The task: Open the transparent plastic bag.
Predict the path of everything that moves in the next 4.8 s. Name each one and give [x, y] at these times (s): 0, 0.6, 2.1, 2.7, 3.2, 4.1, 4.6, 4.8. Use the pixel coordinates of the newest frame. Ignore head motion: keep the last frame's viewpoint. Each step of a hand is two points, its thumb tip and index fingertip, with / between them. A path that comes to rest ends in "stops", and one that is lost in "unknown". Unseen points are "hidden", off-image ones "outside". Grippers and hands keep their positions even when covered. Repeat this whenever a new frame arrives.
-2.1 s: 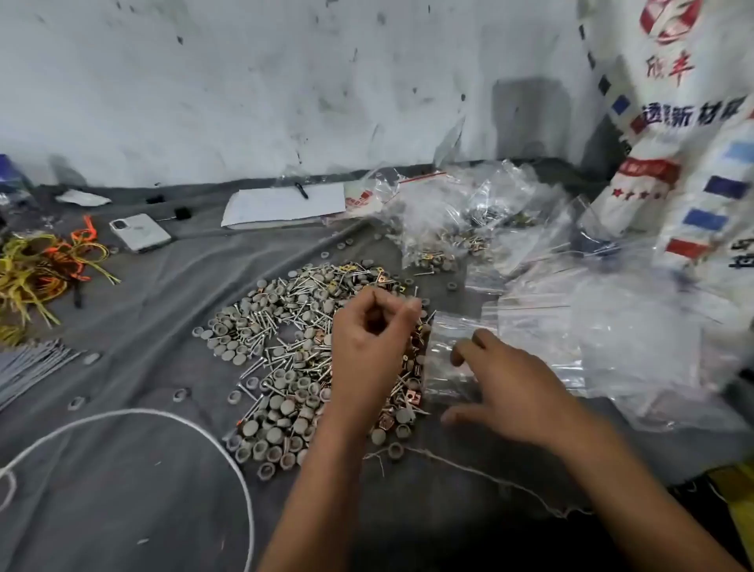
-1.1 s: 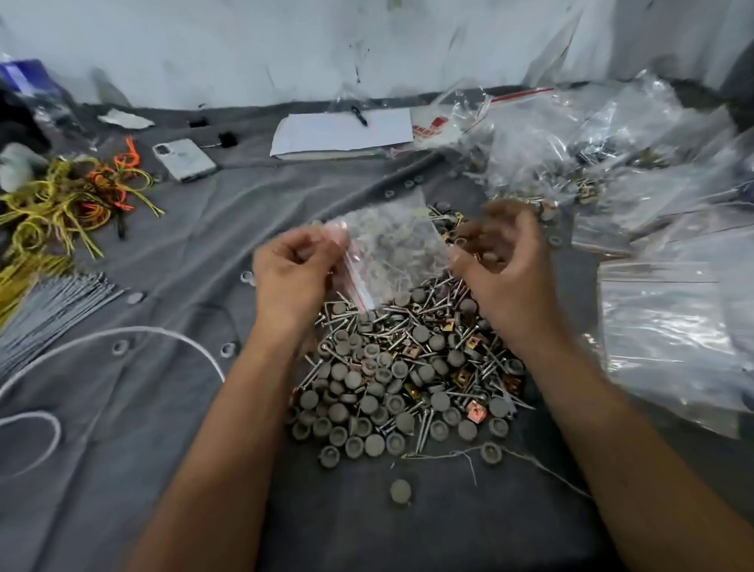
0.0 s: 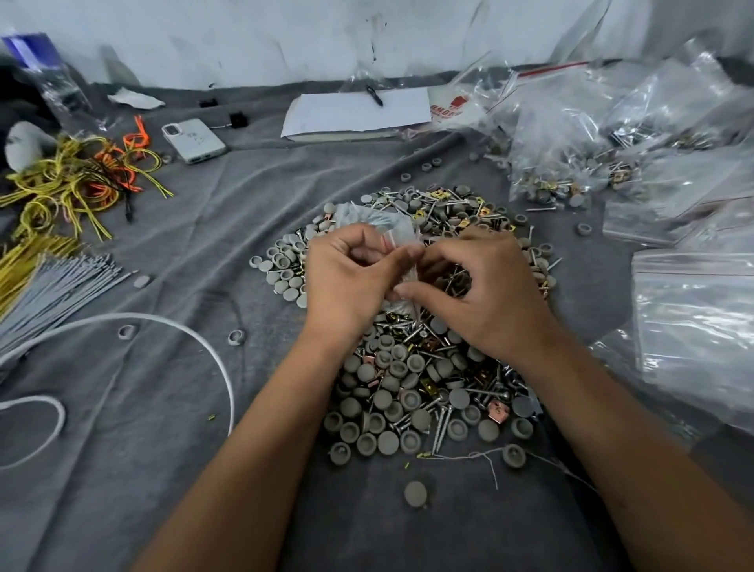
small transparent zip bag: [379, 231] [382, 226] [321, 213] [387, 214] [410, 259] [404, 239] [419, 252] [420, 255]
empty transparent zip bag: [379, 231] [382, 226] [504, 221] [531, 237] stops
left hand: [418, 252]/[400, 262] [414, 256]/[414, 252] [337, 205]/[349, 217] [411, 229]/[405, 254] [403, 231]/[397, 250] [412, 246]/[408, 266] [419, 242]/[417, 273] [418, 243]/[416, 272]
right hand: [395, 284]/[413, 271] [411, 277]/[414, 262] [514, 211]/[564, 173] [412, 264]/[415, 265] [423, 249]/[422, 254] [422, 262]/[425, 273] [423, 259]/[429, 266] [412, 262]/[425, 268]

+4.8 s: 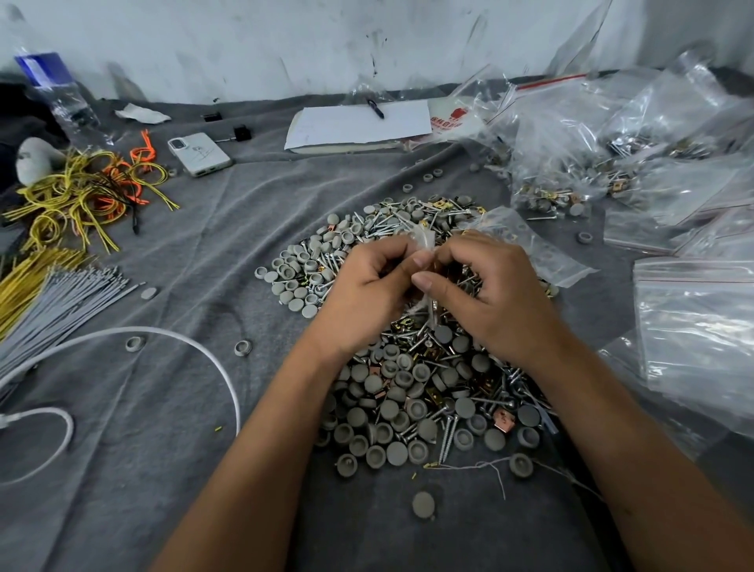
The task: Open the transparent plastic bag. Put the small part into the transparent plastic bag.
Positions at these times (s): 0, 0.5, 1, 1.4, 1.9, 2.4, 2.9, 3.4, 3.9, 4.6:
small transparent zip bag: [424, 265] [424, 271] [421, 264] [418, 260] [382, 228] [342, 260] [378, 261] [386, 266] [376, 247] [399, 259]
left hand: [422, 254]/[420, 282] [423, 257]/[425, 277] [399, 251]/[396, 269] [420, 263]/[417, 296] [363, 264]/[365, 271] [336, 279]/[330, 278] [376, 254]/[365, 279] [391, 245]/[376, 280] [316, 217]/[337, 234] [414, 248]/[385, 275]
right hand: [416, 273]/[429, 278] [419, 268]/[425, 286] [441, 248]/[439, 265] [434, 269]/[448, 264] [437, 262]/[442, 252] [365, 349]/[361, 330] [409, 280]/[409, 264] [410, 264]/[409, 254] [420, 254]/[418, 246] [414, 272]/[410, 258]

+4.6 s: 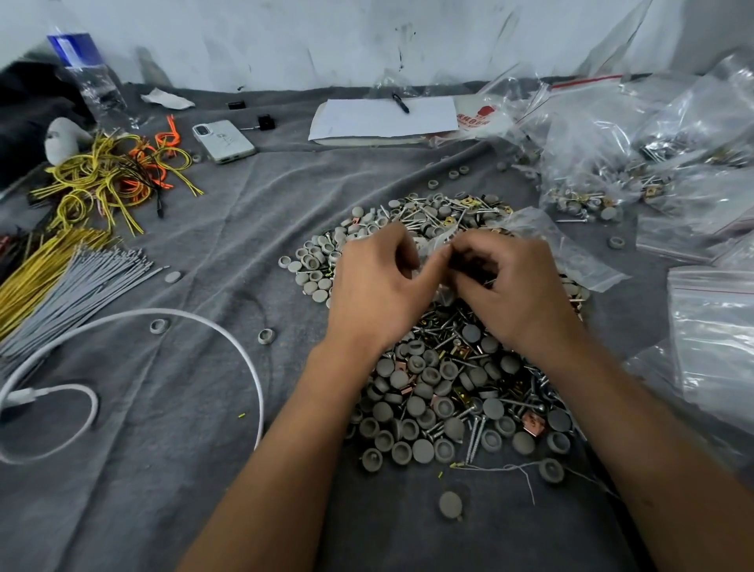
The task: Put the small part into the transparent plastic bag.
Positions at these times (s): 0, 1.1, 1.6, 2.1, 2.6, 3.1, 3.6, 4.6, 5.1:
small transparent zip bag: [430, 254] [400, 255] [421, 259] [421, 262] [414, 259] [421, 264] [409, 254] [427, 264] [400, 244]
left hand: [446, 243]/[415, 269] [377, 245]/[368, 270] [411, 245]/[404, 279] [401, 241]/[401, 272] [396, 241]/[396, 270] [420, 244]/[423, 276] [388, 229]/[378, 268] [424, 244]/[426, 277] [378, 229]/[374, 266]
right hand: [444, 268]/[441, 253] [433, 293]/[443, 280] [444, 273]/[445, 256] [452, 256]/[450, 241] [435, 295]/[448, 286] [442, 275]/[442, 254] [433, 293]/[438, 278] [441, 273]/[446, 258] [424, 298]/[415, 274]

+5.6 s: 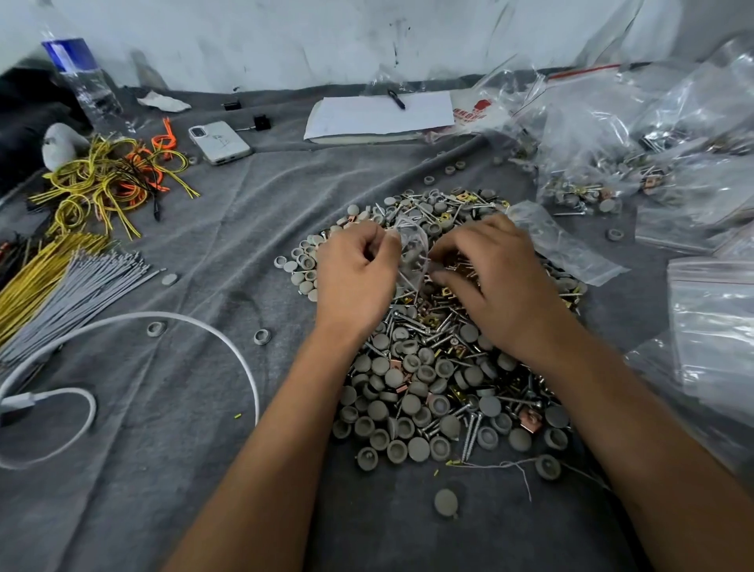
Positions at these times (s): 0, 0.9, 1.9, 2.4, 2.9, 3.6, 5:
small transparent zip bag: [408, 254] [399, 249] [417, 258] [411, 253] [390, 242] [421, 261] [390, 243]
left hand: [391, 233]/[386, 270] [379, 228]/[377, 264] [402, 234]/[402, 268] [393, 230]/[386, 269] [368, 223]/[373, 256] [413, 238]/[412, 272] [366, 221]/[375, 251]
right hand: [433, 272]/[436, 255] [405, 321]/[411, 310] [446, 253]/[448, 251] [442, 257]/[450, 247] [409, 335]/[408, 327] [445, 262]/[437, 251] [426, 316]/[434, 303]

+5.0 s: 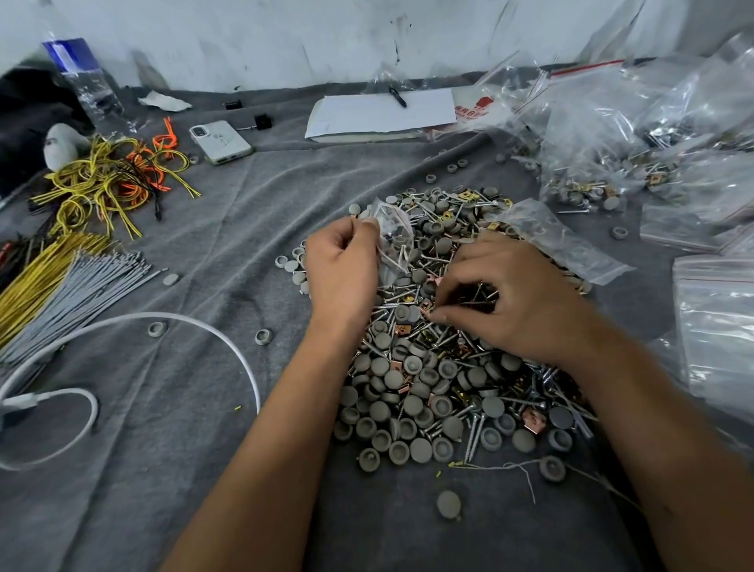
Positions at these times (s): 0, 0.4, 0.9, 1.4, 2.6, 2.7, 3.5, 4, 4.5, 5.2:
small transparent zip bag: [391, 242] [410, 249] [427, 259] [430, 262] [406, 245] [405, 246] [426, 263] [420, 256] [409, 249] [421, 254]
left hand: [367, 221]/[376, 250] [388, 231]/[387, 269] [414, 234]/[417, 265] [420, 236]/[423, 269] [377, 227]/[377, 261] [378, 230]/[378, 264] [417, 238]/[415, 272] [403, 234]/[401, 268] [387, 231]/[381, 266] [399, 231]/[397, 265]
right hand: [428, 315]/[436, 303] [434, 281]/[441, 278] [447, 248]/[451, 239] [445, 261]/[442, 247] [420, 301]/[422, 286] [406, 326]/[407, 316] [446, 258]/[446, 244] [435, 259]/[435, 241] [411, 332]/[422, 316] [449, 250]/[443, 246]

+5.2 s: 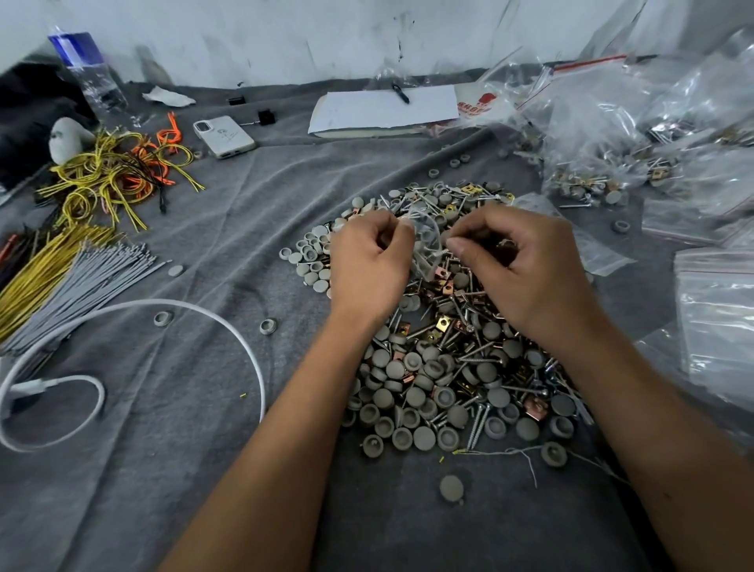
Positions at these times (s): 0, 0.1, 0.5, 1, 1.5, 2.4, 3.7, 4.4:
small transparent zip bag: [424, 245] [429, 247] [439, 257] [415, 241] [414, 241] [414, 240] [426, 246] [433, 258]
left hand: [402, 222]/[400, 256] [409, 225]/[410, 257] [429, 228]/[425, 265] [393, 221]/[392, 256] [393, 218]/[387, 256] [392, 221]/[389, 256] [404, 222]/[395, 259] [421, 229]/[421, 262]
right hand: [453, 240]/[447, 236] [458, 240]/[448, 233] [451, 242]/[455, 230] [448, 258]/[451, 251] [440, 276]/[443, 262] [437, 279]/[444, 259] [446, 284]/[456, 268] [451, 260]/[446, 237]

